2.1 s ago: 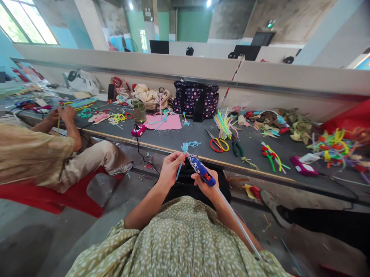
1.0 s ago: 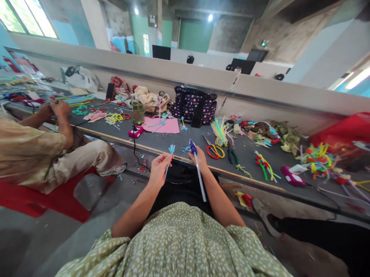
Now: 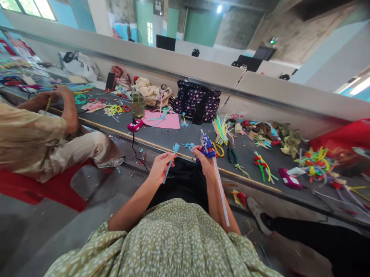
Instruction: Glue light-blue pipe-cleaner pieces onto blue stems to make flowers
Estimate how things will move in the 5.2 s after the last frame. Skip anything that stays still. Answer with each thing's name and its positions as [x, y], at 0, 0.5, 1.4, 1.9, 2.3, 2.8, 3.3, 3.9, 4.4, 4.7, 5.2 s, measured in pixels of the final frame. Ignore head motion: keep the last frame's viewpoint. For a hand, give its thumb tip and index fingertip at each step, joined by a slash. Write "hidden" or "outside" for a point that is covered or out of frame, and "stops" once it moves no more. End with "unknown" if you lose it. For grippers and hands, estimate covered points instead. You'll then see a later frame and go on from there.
blue hot glue gun: [208, 145] [204, 152] [198, 158] [198, 159] [198, 159] [197, 159] [216, 155] [206, 157] [205, 159] stops
light-blue pipe-cleaner flower on a stem: [173, 156] [180, 162] [182, 165] [182, 165] [182, 165] [182, 166] [182, 161] [186, 160] stops
left hand: [176, 154]/[175, 156] [182, 160]/[181, 163] [186, 163]/[184, 167] [186, 163]/[184, 167] [187, 164]/[184, 168] [187, 164]/[184, 168] [186, 160]/[184, 165] [188, 161]/[187, 166] stops
right hand: [195, 149]/[198, 150] [193, 158]/[199, 157] [196, 162]/[195, 162] [196, 162]/[194, 163] [196, 162]/[196, 163] [196, 161]/[195, 162] [202, 158]/[205, 157] [195, 160]/[197, 154] [196, 161]/[197, 158] stops

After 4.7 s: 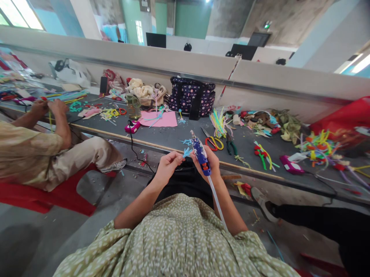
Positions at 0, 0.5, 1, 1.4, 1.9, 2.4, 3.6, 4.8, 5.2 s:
blue hot glue gun: [201, 154] [202, 155] [202, 155] [201, 154] [215, 151] [206, 153] [200, 162] [195, 164] [195, 163]
light-blue pipe-cleaner flower on a stem: [184, 155] [185, 156] [187, 155] [187, 155] [183, 154] [176, 155] [176, 149] [175, 156] [176, 156]
left hand: [184, 156]/[184, 162] [184, 158]/[185, 163] [184, 158]/[185, 163] [185, 158]/[185, 163] [182, 156]/[183, 159] [178, 153]/[177, 155] [176, 152]/[175, 154] [177, 151]/[177, 157] [177, 151]/[178, 157]
right hand: [193, 157]/[194, 155] [192, 158]/[193, 154] [194, 157]/[195, 155] [194, 157]/[195, 156] [200, 154]/[203, 153] [198, 157]/[198, 155] [191, 167]/[192, 169] [187, 169]/[188, 166] [187, 170]/[189, 166]

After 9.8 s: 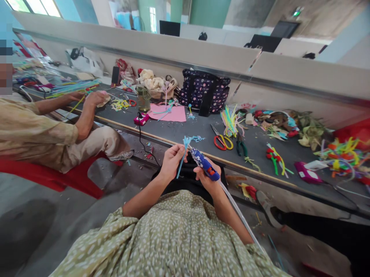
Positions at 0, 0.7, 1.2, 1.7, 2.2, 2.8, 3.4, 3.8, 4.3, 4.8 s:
blue hot glue gun: [205, 165] [204, 166] [203, 166] [203, 166] [206, 166] [204, 166] [201, 163] [213, 142] [196, 136] [199, 135]
light-blue pipe-cleaner flower on a stem: [184, 153] [183, 153] [184, 153] [184, 153] [184, 153] [184, 152] [183, 151] [179, 150] [175, 150] [175, 147]
left hand: [186, 147]/[186, 154] [185, 147]/[185, 155] [185, 146]/[185, 154] [185, 145]/[185, 155] [186, 147]/[186, 155] [186, 147]/[185, 155] [184, 145]/[184, 153] [182, 144]/[180, 149] [179, 145]/[177, 149] [178, 145]/[177, 149]
right hand: [192, 169]/[198, 169] [191, 170]/[195, 169] [190, 170]/[195, 169] [191, 170]/[197, 170] [192, 170]/[198, 171] [191, 170]/[195, 171] [190, 168]/[194, 166] [204, 146]/[207, 148] [199, 142]/[199, 138] [199, 141]/[200, 138]

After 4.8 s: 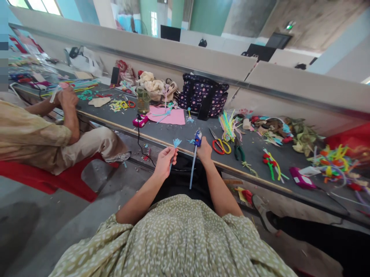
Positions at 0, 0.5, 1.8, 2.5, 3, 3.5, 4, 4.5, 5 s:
blue hot glue gun: [198, 138] [216, 144] [201, 154] [230, 153] [217, 156] [208, 162] [204, 164] stops
light-blue pipe-cleaner flower on a stem: [175, 150] [183, 152] [190, 157] [187, 150] [181, 152] [182, 154] stops
left hand: [178, 148]/[177, 152] [185, 151]/[184, 155] [190, 158]/[189, 163] [186, 153]/[186, 154] [184, 150]/[182, 151] [185, 151]/[183, 151] stops
right hand: [198, 144]/[198, 141] [201, 149]/[206, 150] [201, 157]/[200, 158] [215, 154]/[218, 153] [206, 160]/[210, 159] [199, 165]/[198, 167] [195, 168]/[197, 170] [195, 169]/[199, 173] [193, 172]/[199, 174]

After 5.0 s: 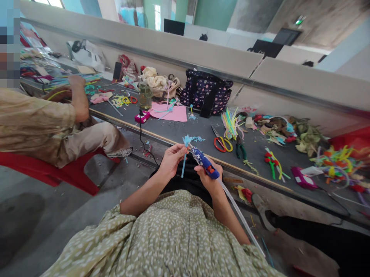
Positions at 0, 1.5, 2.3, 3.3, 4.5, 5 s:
blue hot glue gun: [204, 163] [203, 164] [218, 141] [199, 135] [211, 144] [203, 148]
light-blue pipe-cleaner flower on a stem: [186, 151] [185, 151] [178, 149] [176, 148] [185, 153] [191, 152]
left hand: [188, 149]/[186, 149] [188, 148]/[186, 149] [181, 144]/[181, 145] [179, 145]/[178, 145] [189, 151]/[187, 153] [192, 154]/[189, 156]
right hand: [194, 168]/[200, 170] [191, 169]/[199, 171] [208, 144]/[211, 146] [198, 140]/[200, 138] [200, 148]/[204, 147] [204, 152]/[201, 151]

